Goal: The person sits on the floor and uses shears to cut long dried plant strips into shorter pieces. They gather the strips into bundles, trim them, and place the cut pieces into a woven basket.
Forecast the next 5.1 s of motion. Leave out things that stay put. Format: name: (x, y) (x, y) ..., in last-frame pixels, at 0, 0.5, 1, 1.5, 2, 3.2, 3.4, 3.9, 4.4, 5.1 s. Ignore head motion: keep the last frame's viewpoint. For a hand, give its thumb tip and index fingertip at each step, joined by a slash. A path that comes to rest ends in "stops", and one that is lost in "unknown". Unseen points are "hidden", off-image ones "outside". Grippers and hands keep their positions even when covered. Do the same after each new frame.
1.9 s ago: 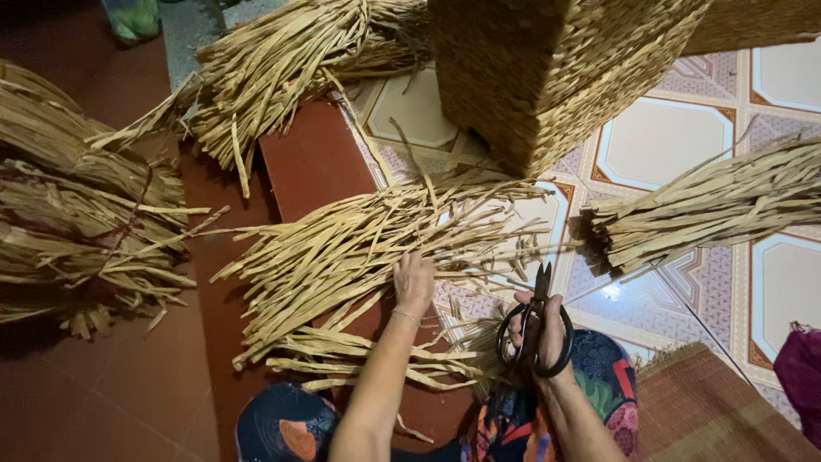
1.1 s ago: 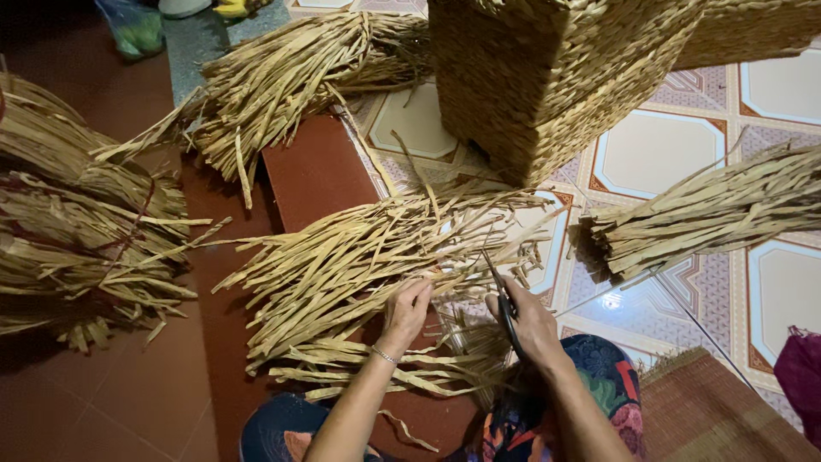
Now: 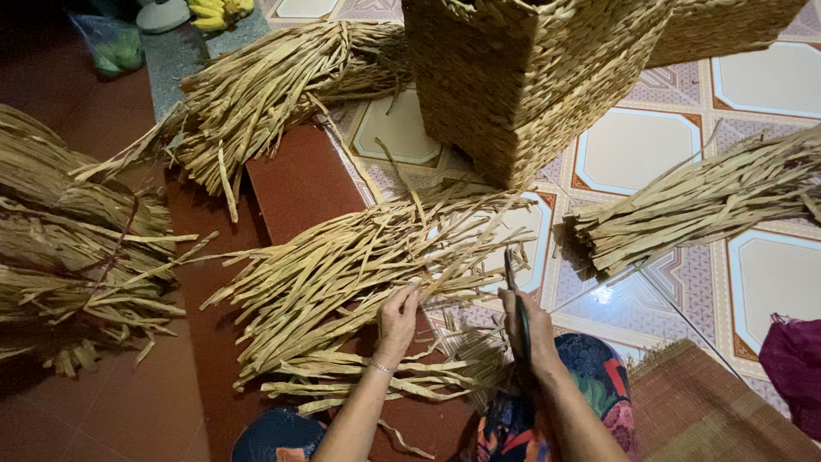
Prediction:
black metal shears: (517, 308) (531, 291) (563, 275) (583, 292) (568, 310) (487, 313) (489, 313) (488, 313) (481, 316) (506, 302)
dried plant strip: (410, 291) (411, 294) (417, 297) (427, 311) (436, 331) hidden hidden hidden hidden hidden
small bunch of dried plant strips: hidden hidden hidden hidden hidden (394, 294) (396, 294) (398, 296) (403, 297) (412, 306)
left hand: (415, 292)/(416, 284) (411, 297)/(413, 294) (416, 303)/(418, 301) (436, 326)/(437, 318) (431, 312)/(418, 281) (409, 295)/(405, 303) (409, 298)/(407, 304) (411, 301)/(410, 307) (417, 303)/(414, 312) (421, 312)/(419, 323)
right hand: (505, 297)/(500, 296) (531, 270)/(514, 292) (555, 257)/(540, 257) (606, 272)/(570, 270) (584, 293)/(550, 285) (471, 300)/(470, 288) (476, 302)/(475, 290) (480, 293)/(471, 301) (466, 306)/(472, 288) (495, 291)/(492, 273)

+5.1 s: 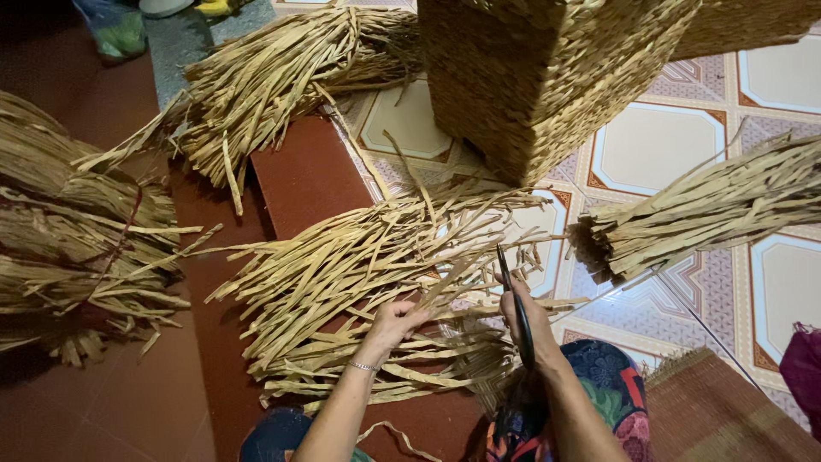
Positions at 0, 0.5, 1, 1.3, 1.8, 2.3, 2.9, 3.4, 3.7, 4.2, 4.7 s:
black metal shears: (516, 305) (511, 310) (500, 321) (502, 322) (490, 338) (480, 352) (490, 330) (499, 316) (502, 313) (497, 325) (519, 312)
small bunch of dried plant strips: (418, 307) (421, 310) (424, 309) (423, 312) (425, 347) hidden hidden hidden hidden hidden hidden
dried plant strip: hidden hidden hidden hidden hidden hidden (412, 281) (413, 296) (416, 298) (406, 287) (406, 292)
left hand: (427, 313)/(425, 324) (432, 318)/(428, 327) (436, 315)/(436, 320) (437, 317)/(437, 322) (450, 345)/(441, 351) (425, 290)/(433, 276) (415, 287)/(421, 287) (421, 300)/(425, 301) (422, 307)/(426, 316) (408, 291)/(416, 298) (408, 295)/(416, 298)
right hand: (505, 294)/(501, 275) (500, 299)/(496, 296) (486, 319)/(499, 291) (488, 318)/(497, 301) (476, 324)/(481, 342) (465, 340)/(481, 349) (484, 313)/(482, 339) (490, 307)/(487, 291) (491, 302)/(489, 292) (489, 322)/(484, 308) (513, 291)/(497, 292)

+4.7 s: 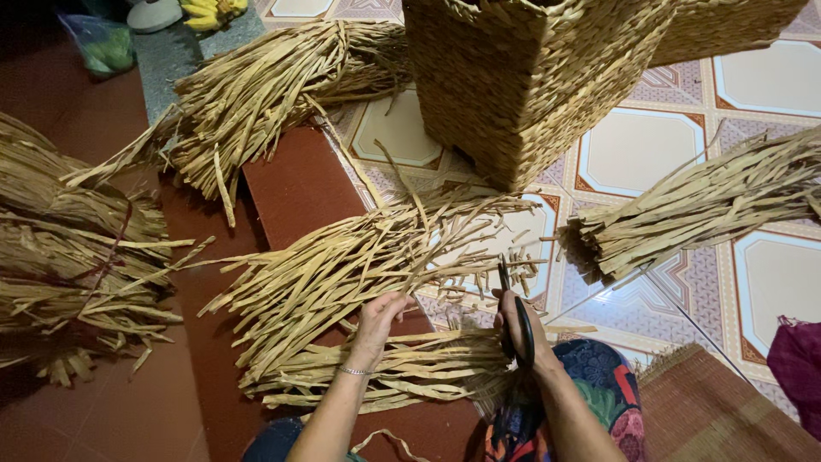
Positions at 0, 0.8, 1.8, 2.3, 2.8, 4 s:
black metal shears: (514, 313) (518, 312) (515, 316) (512, 319) (508, 322) (475, 343)
dried plant strip: (403, 296) (408, 297) (411, 297) (412, 298) (420, 296) hidden
left hand: (404, 299)/(413, 302) (412, 302)/(419, 308) (414, 304)/(421, 302) (417, 314)/(423, 303) (429, 302)/(435, 307) (383, 297)/(391, 288)
right hand: (508, 292)/(493, 294) (515, 294)/(495, 293) (516, 294)/(492, 294) (511, 296)/(492, 298) (503, 300)/(484, 302) (460, 328)/(467, 339)

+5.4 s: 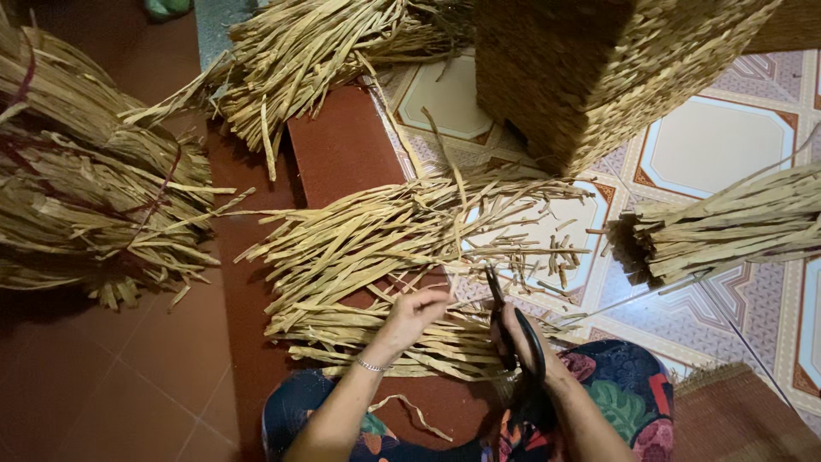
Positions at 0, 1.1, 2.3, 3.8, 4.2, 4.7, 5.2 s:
black metal shears: (511, 326) (595, 296) (622, 308) (527, 326) (564, 317) (568, 316) (560, 308)
dried plant strip: hidden hidden (474, 250) (462, 286) (475, 305) hidden hidden
dried plant strip: hidden hidden hidden hidden hidden (462, 248) (458, 280)
left hand: (446, 309)/(454, 302) (426, 264)/(426, 267) (489, 272)/(489, 248) (465, 290)/(475, 279) (499, 315)/(495, 304) (475, 258)/(473, 258) (460, 282)/(462, 285)
right hand: (508, 305)/(500, 340) (622, 268)/(582, 262) (649, 287)/(618, 274) (518, 312)/(508, 317) (578, 289)/(545, 298) (594, 288)/(554, 292) (563, 285)/(545, 285)

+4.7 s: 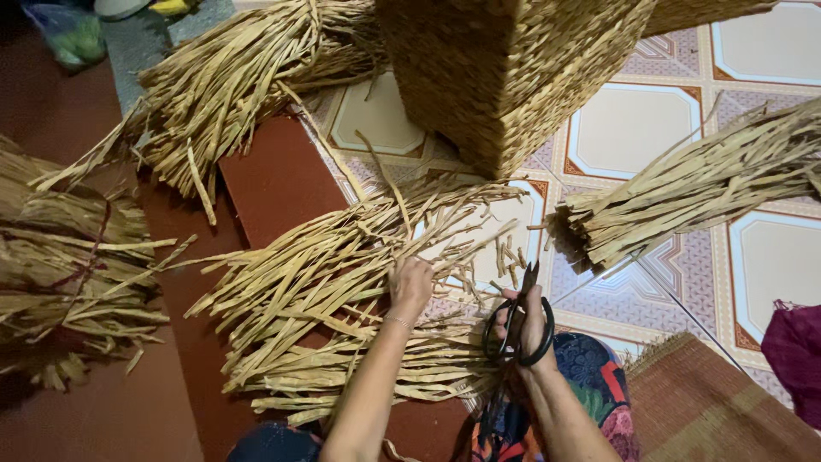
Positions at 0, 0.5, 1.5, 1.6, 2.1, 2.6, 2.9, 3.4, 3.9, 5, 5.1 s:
black metal shears: (521, 317) (514, 309) (524, 311) (518, 310) (508, 307) (515, 306) (516, 309) (532, 300) (504, 310) (449, 313) (450, 312)
dried plant strip: (416, 262) (411, 298) hidden hidden hidden hidden hidden hidden hidden hidden hidden
dried plant strip: hidden hidden hidden (380, 272) (397, 298) (400, 306) (399, 309) hidden hidden hidden hidden
dried plant strip: hidden hidden hidden hidden hidden hidden hidden hidden (361, 269) (379, 305) (382, 303)
left hand: (430, 269)/(428, 270) (413, 300)/(416, 302) (405, 278)/(397, 272) (400, 276)/(391, 269) (399, 302)/(401, 296) (401, 313)/(402, 308) (401, 314)/(403, 307) (384, 292)/(386, 288) (374, 275)/(375, 275) (381, 307)/(384, 300) (381, 309)/(385, 303)
right hand: (539, 286)/(506, 295) (512, 287)/(497, 287) (531, 283)/(505, 291) (522, 286)/(499, 293) (503, 285)/(488, 289) (513, 280)/(495, 289) (514, 280)/(495, 296) (541, 273)/(516, 279) (498, 288)/(484, 295) (431, 300)/(433, 297) (436, 299)/(432, 300)

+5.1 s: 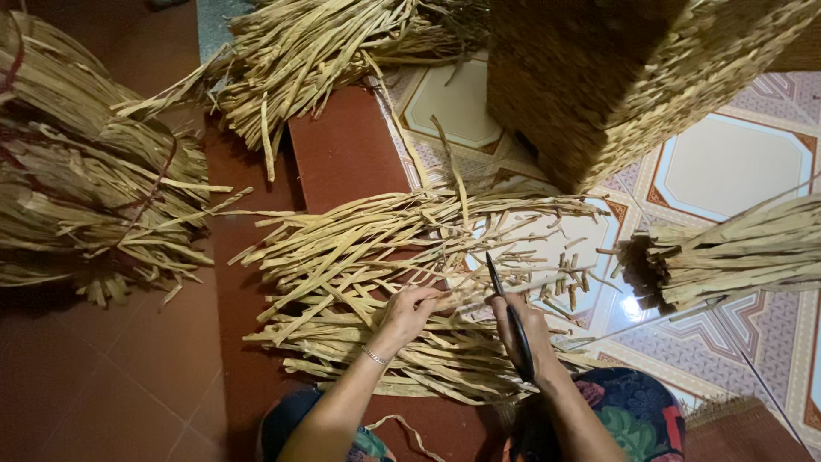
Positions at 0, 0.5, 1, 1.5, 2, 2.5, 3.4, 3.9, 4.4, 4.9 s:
black metal shears: (511, 318) (512, 332) (507, 329) (510, 328) (511, 328) (550, 320) (552, 306) (567, 304) (657, 316) (690, 325)
dried plant strip: hidden hidden hidden hidden hidden hidden (443, 292) (445, 295) (451, 311) (456, 329)
left hand: (433, 300)/(437, 295) (427, 280)/(444, 275) (440, 284)/(435, 291) (449, 287)/(444, 290) (450, 290)/(446, 296) (466, 308)/(462, 298) (442, 302)/(444, 299) (445, 306)/(447, 304) (456, 313)/(450, 307) (465, 333)/(462, 336)
right hand: (499, 303)/(492, 302) (495, 318)/(494, 296) (495, 316)/(491, 302) (498, 311)/(494, 308) (500, 311)/(497, 314) (562, 294)/(530, 301) (555, 277)/(533, 277) (580, 276)/(544, 287) (709, 306)/(653, 285) (747, 320)/(690, 295)

